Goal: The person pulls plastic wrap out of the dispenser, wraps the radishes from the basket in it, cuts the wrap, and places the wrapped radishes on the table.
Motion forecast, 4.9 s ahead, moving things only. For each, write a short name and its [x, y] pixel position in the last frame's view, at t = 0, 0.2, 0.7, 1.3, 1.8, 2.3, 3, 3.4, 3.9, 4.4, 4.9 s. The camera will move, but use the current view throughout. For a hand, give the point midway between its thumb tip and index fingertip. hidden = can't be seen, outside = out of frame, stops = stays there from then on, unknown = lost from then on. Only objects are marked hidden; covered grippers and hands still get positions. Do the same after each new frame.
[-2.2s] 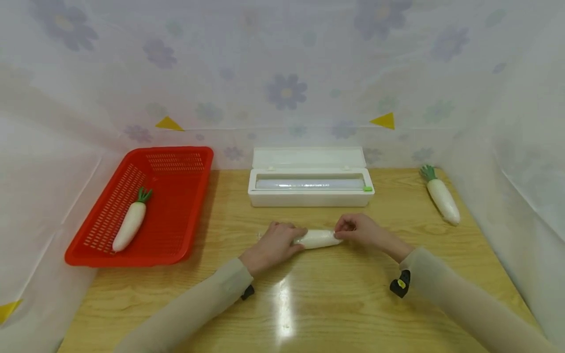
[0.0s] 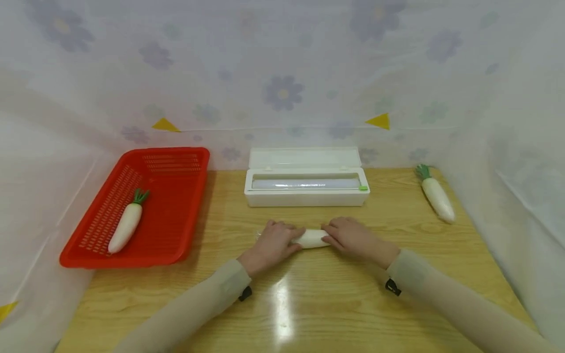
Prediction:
white radish with green leaves: [309, 238] [309, 238] [309, 239] [308, 239] [305, 237] [305, 235] [306, 233] [304, 235] [305, 234] [317, 223] [396, 179]
left hand: [307, 238] [307, 238] [307, 239] [306, 240] [285, 238] [267, 235] [271, 232] [271, 234] [271, 233] [268, 222] [261, 224]
right hand: [326, 234] [324, 235] [322, 232] [329, 236] [328, 233] [329, 233] [329, 233] [329, 234] [328, 235] [343, 225] [408, 201]

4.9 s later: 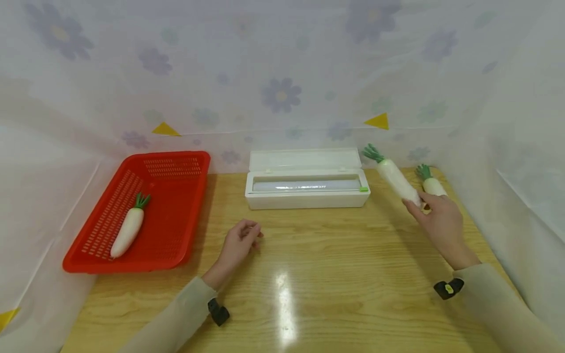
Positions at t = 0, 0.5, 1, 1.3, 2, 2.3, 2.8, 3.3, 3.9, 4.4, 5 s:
white radish with green leaves: [396, 179] [410, 188] [407, 192] [409, 193] [416, 192] stops
left hand: [262, 226] [262, 228] [262, 230] [263, 228] [264, 230] [264, 232] [264, 228] [257, 214] [260, 190] stops
right hand: [409, 201] [421, 212] [416, 204] [420, 207] [431, 206] [432, 204] [425, 202] [390, 206] [361, 190] [357, 190] [356, 188]

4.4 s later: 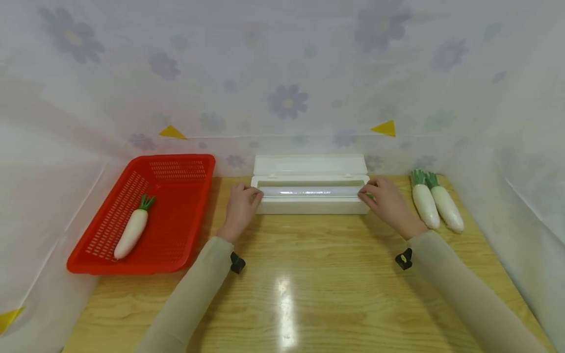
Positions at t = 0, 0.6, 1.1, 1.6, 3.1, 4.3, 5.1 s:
sheet of clear plastic wrap: [311, 194] [310, 194] [310, 193] [311, 191] [312, 181] [314, 169] [315, 162]
left hand: [265, 194] [267, 192] [266, 189] [264, 187] [260, 169] [252, 148] [249, 137]
right hand: [362, 196] [361, 194] [360, 191] [362, 188] [369, 166] [381, 144] [391, 133]

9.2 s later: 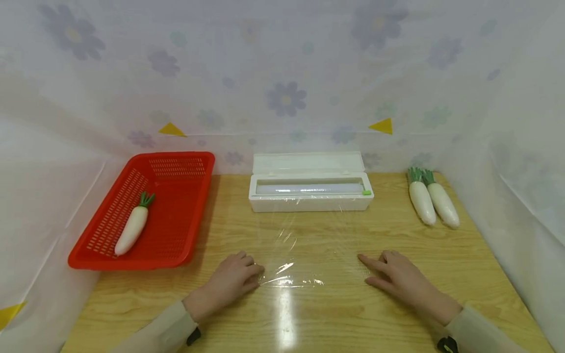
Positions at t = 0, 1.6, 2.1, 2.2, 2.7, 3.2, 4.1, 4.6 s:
white radish with green leaves: [132, 227] [132, 227] [144, 226] [142, 226] [152, 224] [162, 226] [163, 186] [195, 184]

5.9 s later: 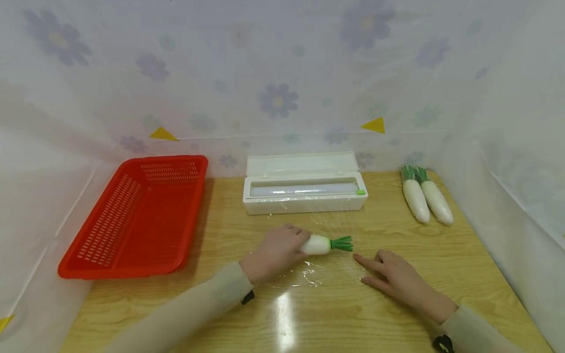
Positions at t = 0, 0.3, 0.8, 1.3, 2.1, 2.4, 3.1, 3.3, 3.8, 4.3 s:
sheet of clear plastic wrap: [307, 241] [307, 241] [307, 241] [307, 241] [308, 239] [308, 235] [308, 228] stops
left hand: [312, 246] [315, 247] [314, 248] [313, 247] [274, 280] [274, 281] [269, 246] [270, 244] [263, 241] [298, 247]
right hand: [361, 268] [361, 268] [362, 268] [365, 269] [369, 283] [366, 269] [366, 240] [363, 237] [365, 233] [336, 246]

